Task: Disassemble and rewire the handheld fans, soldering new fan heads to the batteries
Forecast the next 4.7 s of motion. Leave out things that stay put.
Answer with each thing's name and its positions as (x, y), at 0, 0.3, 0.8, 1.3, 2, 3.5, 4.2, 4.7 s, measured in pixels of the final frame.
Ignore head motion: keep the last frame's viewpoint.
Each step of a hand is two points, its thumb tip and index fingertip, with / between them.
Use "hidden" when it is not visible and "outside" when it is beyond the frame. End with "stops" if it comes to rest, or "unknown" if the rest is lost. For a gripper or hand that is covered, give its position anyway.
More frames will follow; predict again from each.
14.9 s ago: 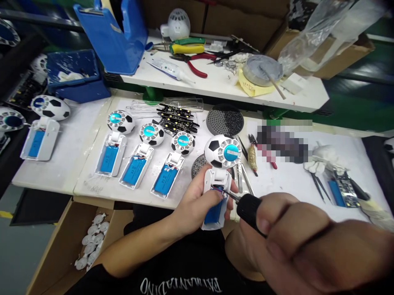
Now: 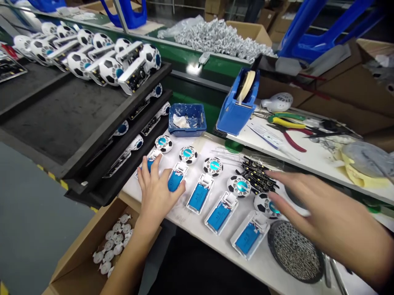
soccer-ball fan with cyan cap: (180, 170) (172, 163) stops
white fan handle with blue battery: (250, 235) (250, 235) (250, 235) (250, 234) (232, 219) (247, 214) (234, 212) (234, 212)
soccer-ball fan head: (268, 206) (268, 206) (268, 206) (271, 205) (264, 217) (294, 221) outside outside
white fan handle with blue battery: (221, 214) (221, 214) (221, 214) (208, 199) (198, 190) stops
soccer-ball fan head: (239, 186) (239, 186) (239, 186) (223, 174) (212, 166) stops
white fan handle with blue battery: (200, 194) (200, 194) (178, 179) stops
soccer-ball fan head: (213, 167) (213, 167) (194, 156) stops
left hand: (181, 182)/(173, 175) (171, 174)/(164, 167) (209, 207)/(214, 198) (208, 202)/(215, 187) (233, 230)/(233, 208) (263, 210)/(262, 204) (236, 190)/(237, 189) unknown
right hand: (275, 197)/(271, 174) (216, 175)/(201, 162) (206, 165)/(197, 145) (269, 215)/(263, 192) (251, 218)/(261, 202) (271, 217)/(289, 200) outside/(311, 281) outside

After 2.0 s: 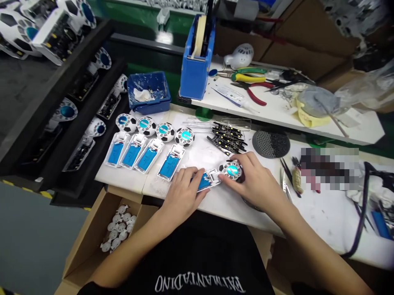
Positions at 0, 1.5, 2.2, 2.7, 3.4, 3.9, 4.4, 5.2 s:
white fan handle with blue battery: (206, 180) (214, 170) (208, 174) stops
soccer-ball fan head: (231, 170) (248, 164) (287, 231) (301, 269) hidden hidden hidden hidden
white fan handle with blue battery: (171, 163) (171, 163) (171, 163) (171, 163) (175, 163) (175, 164) (180, 166) (171, 171)
soccer-ball fan head: (185, 136) (185, 136) (185, 136) (185, 136) (186, 136) (193, 139) (221, 148) (291, 262)
left hand: (208, 189)/(206, 171) (226, 163)/(225, 158) (208, 154)/(210, 153) unknown
right hand: (221, 174)/(230, 159) (233, 167)/(247, 149) (288, 231)/(268, 209) (278, 254)/(275, 255) (201, 156)/(197, 145) (182, 149)/(181, 133) (202, 159)/(216, 137) (289, 265)/(279, 226)

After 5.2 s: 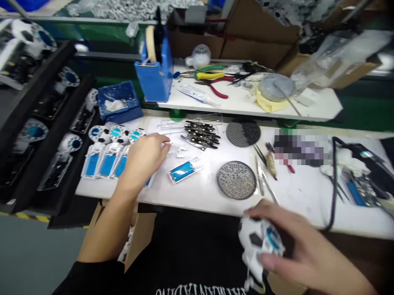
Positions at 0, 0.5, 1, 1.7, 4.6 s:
soccer-ball fan head: (261, 242) (296, 256) hidden hidden hidden
white fan handle with blue battery: (122, 163) (123, 162) (124, 161) (131, 161) (130, 169)
left hand: (167, 145)/(168, 143) (166, 135)/(163, 125) (126, 161)/(122, 152) (137, 165)/(129, 157) (114, 163)/(113, 160)
right hand: (255, 245)/(247, 210) (286, 250)/(291, 258) (201, 222)/(184, 214) (132, 141)/(139, 131) unknown

